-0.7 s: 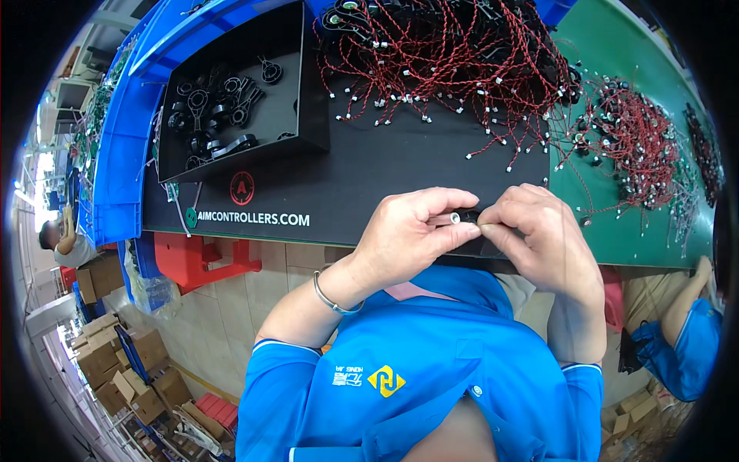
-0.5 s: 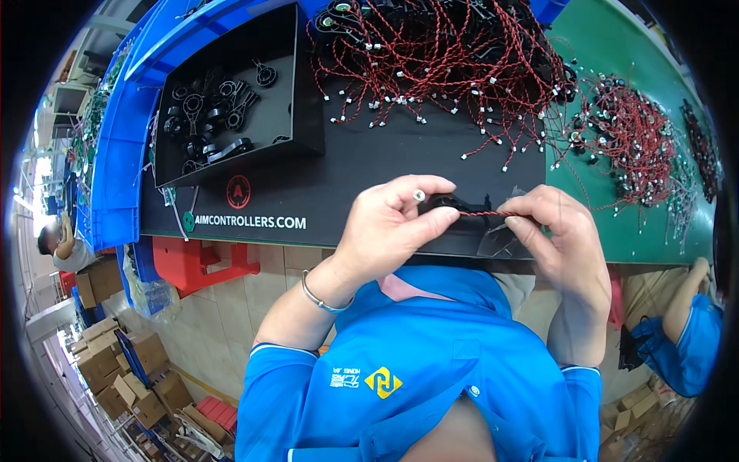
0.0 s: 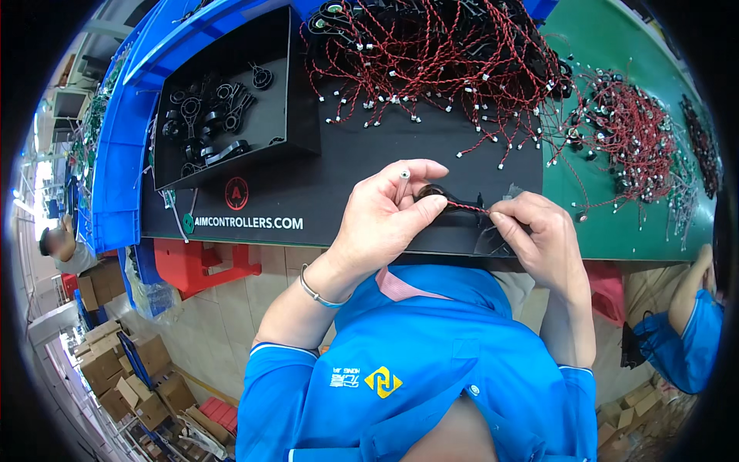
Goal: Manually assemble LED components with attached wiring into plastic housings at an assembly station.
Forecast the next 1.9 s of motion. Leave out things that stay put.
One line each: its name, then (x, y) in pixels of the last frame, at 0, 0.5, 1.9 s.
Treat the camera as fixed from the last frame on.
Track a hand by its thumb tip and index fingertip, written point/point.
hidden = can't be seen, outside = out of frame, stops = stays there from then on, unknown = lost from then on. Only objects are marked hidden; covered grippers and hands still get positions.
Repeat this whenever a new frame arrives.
black LED housing with twisted red wire: (445, 199) (438, 195) outside
small white-tipped hand tool: (403, 182) (328, 169) hidden
left hand: (440, 204)/(438, 168) (351, 134)/(378, 192) (334, 211)/(376, 244)
right hand: (496, 224)/(497, 213) (465, 220)/(462, 193) (533, 13)/(551, 5)

